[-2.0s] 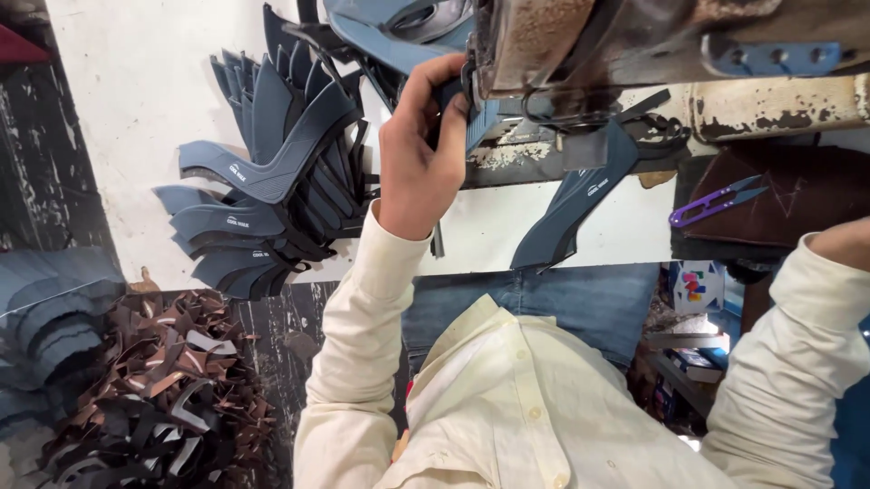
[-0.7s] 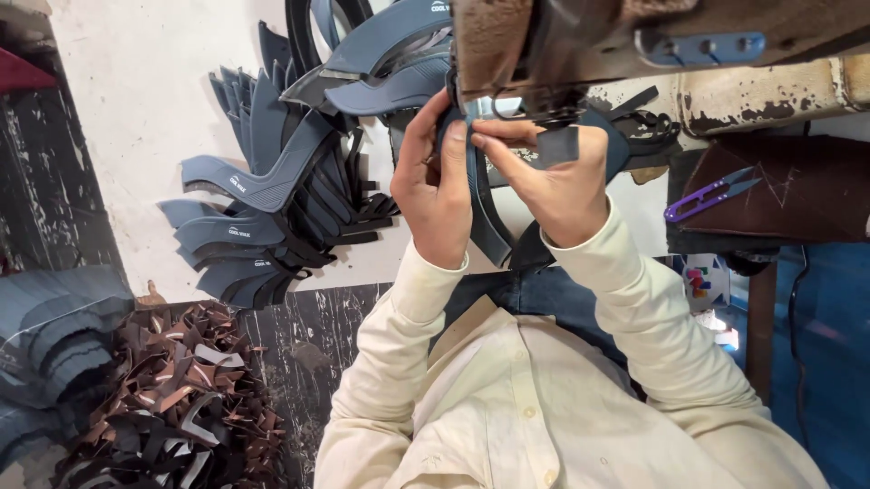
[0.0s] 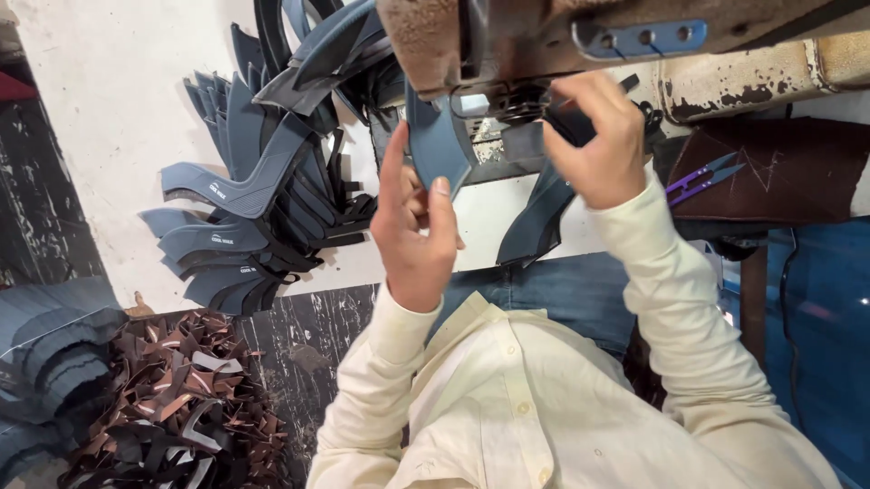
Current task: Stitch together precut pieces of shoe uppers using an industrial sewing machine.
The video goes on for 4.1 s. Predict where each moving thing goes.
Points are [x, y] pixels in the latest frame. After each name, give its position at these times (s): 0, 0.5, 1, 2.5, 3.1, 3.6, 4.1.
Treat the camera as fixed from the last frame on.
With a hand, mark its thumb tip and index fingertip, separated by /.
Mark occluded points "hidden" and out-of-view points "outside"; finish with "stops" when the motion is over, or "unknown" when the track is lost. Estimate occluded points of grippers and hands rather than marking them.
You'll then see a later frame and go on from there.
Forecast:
blue-grey curved shoe upper piece: [432, 125] [408, 107] [419, 80] hidden hidden hidden hidden
blue-grey curved shoe upper piece: [568, 143] [613, 142] [460, 210] [421, 82] [372, 48] [368, 34] [389, 59]
left hand: [443, 189]/[400, 127] [409, 119]/[396, 52] [452, 194]/[413, 145] [427, 110]/[403, 41] [431, 108]/[429, 77] [420, 83]/[418, 45] [419, 104]/[426, 65]
right hand: [537, 127]/[547, 96] [578, 144]/[601, 103] [497, 215]/[503, 167] [470, 137]/[464, 118] [593, 96]/[607, 57] unknown

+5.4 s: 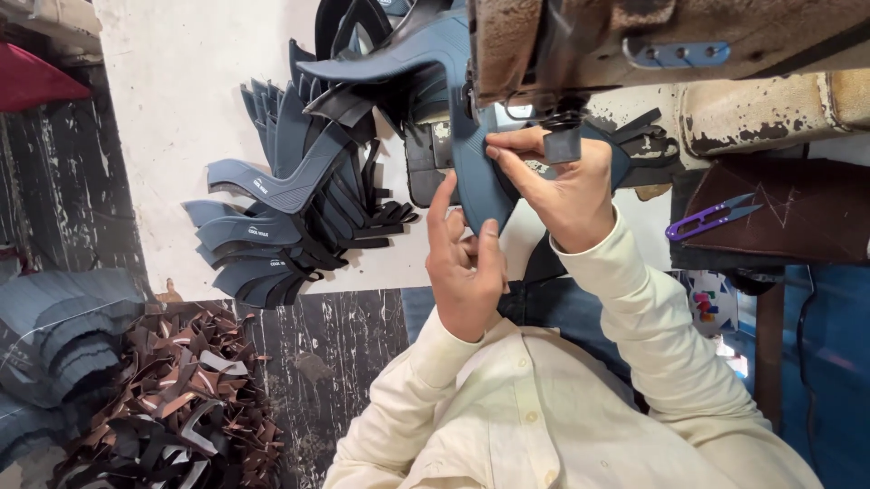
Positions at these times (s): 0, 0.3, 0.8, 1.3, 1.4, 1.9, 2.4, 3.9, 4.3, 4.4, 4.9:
blue-grey curved shoe upper piece: [469, 122] [462, 127] [451, 95] [456, 84] [456, 84] hidden hidden hidden hidden hidden hidden
blue-grey curved shoe upper piece: [616, 164] [577, 166] [611, 175] [501, 204] [502, 207] [474, 162] [468, 115] [431, 75] [443, 89] [447, 90] [448, 105]
left hand: [492, 231]/[448, 174] [467, 196]/[431, 136] [452, 131]/[442, 69] [480, 188]/[456, 138] [479, 179]/[458, 127] [474, 197]/[439, 132] [458, 145]/[444, 78] [465, 118]/[462, 87] [456, 115]/[466, 76] [463, 112]/[469, 80] [474, 142]/[470, 118]
right hand: [501, 153]/[496, 136] [569, 133]/[584, 106] [580, 191]/[608, 150] [515, 176]/[515, 144] [506, 167]/[502, 146] [496, 155]/[493, 138] [496, 152]/[491, 135] unknown

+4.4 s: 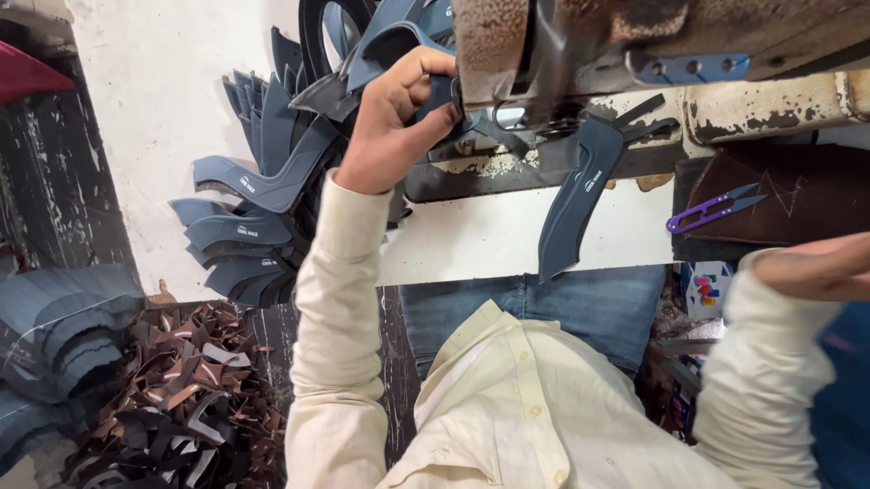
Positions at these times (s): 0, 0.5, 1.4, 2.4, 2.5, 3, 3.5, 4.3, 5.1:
blue-grey curved shoe upper piece: [438, 92] [438, 109] [467, 141] [447, 101] [447, 101] [447, 101] hidden hidden hidden
blue-grey curved shoe upper piece: [586, 181] [586, 181] [586, 181] [521, 200] [502, 217] [495, 218] [484, 180] [462, 102] [422, 66]
left hand: [457, 113]/[462, 79] [468, 144]/[463, 118] [475, 225]/[440, 173] [498, 212]/[472, 160] [477, 215]/[450, 159] [470, 184]/[451, 134] [480, 200]/[440, 138] [452, 125]/[440, 61] [473, 127]/[473, 93]
right hand: [778, 244]/[761, 215] [514, 164]/[510, 134] [495, 153]/[490, 136] [524, 261]/[555, 226] [523, 259]/[541, 225] [502, 169]/[497, 146] [502, 154]/[496, 137] [493, 149]/[491, 130] [673, 138]/[697, 109]

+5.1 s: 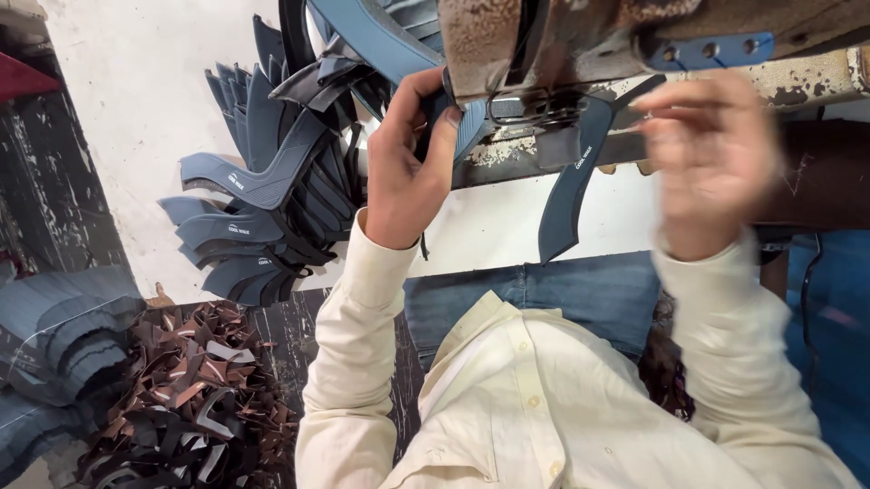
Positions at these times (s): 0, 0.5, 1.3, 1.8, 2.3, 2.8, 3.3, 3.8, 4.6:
blue-grey curved shoe upper piece: [397, 52] [391, 27] [393, 89] [408, 99] [452, 141] [450, 121] [447, 102] [414, 109] [414, 109]
blue-grey curved shoe upper piece: [579, 166] [579, 166] [579, 166] [579, 166] [579, 166] [579, 166] [581, 149] [482, 218] [476, 192]
left hand: [455, 116]/[454, 79] [443, 87]/[446, 49] [457, 115]/[451, 99] [449, 129]/[435, 89] [470, 220]/[426, 165] [437, 150]/[409, 86] [428, 140]/[417, 96] [474, 212]/[439, 161] [463, 168]/[432, 114]

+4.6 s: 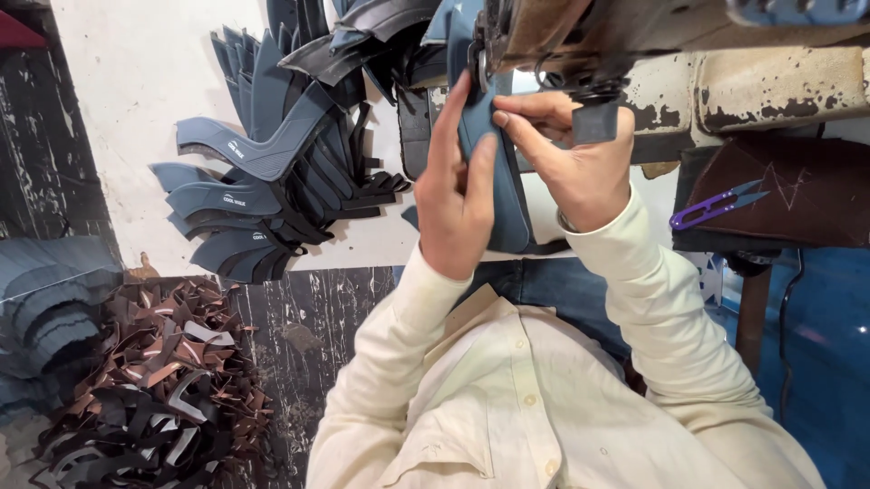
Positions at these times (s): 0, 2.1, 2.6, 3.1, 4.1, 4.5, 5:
blue-grey curved shoe upper piece: [495, 170] [436, 10] outside [461, 41] [446, 51] [483, 101] [478, 78]
left hand: [482, 144]/[453, 83] [481, 78]/[484, 39] [462, 52]/[474, 15] [468, 77]/[478, 27] [473, 113]/[462, 73] [496, 203]/[450, 142] [458, 119]/[437, 41]

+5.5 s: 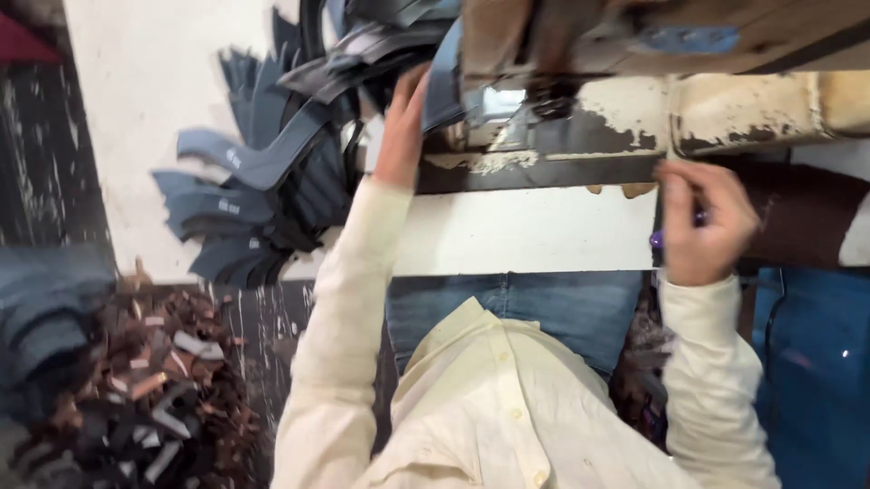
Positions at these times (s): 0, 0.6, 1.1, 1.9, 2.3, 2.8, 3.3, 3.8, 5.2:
blue-grey curved shoe upper piece: [442, 84] [473, 61] stops
stack of blue-grey shoe upper pieces: [261, 170] [232, 224] [297, 152] [321, 124] [372, 181] [474, 221] [609, 154] [642, 151] [671, 137]
purple thread snips: [684, 227] [631, 199] [674, 199] [712, 213] [729, 216] stops
blue-grey curved shoe upper piece: hidden hidden hidden hidden hidden hidden [585, 157] [626, 160] [527, 178]
left hand: [422, 65]/[435, 65] [283, 149]/[289, 111] [231, 164]/[220, 150] [353, 197]/[289, 116] [414, 246]/[348, 197] [480, 305]/[445, 245] [595, 219]/[558, 142] [602, 207]/[611, 164] [508, 126]/[497, 73]
right hand: [665, 180]/[660, 171] [667, 213]/[667, 192] [711, 226]/[707, 213] [762, 199]/[761, 183] [649, 206]/[648, 191] [544, 240]/[506, 231] [662, 194]/[649, 174] [722, 187]/[731, 175] [537, 125]/[534, 107]

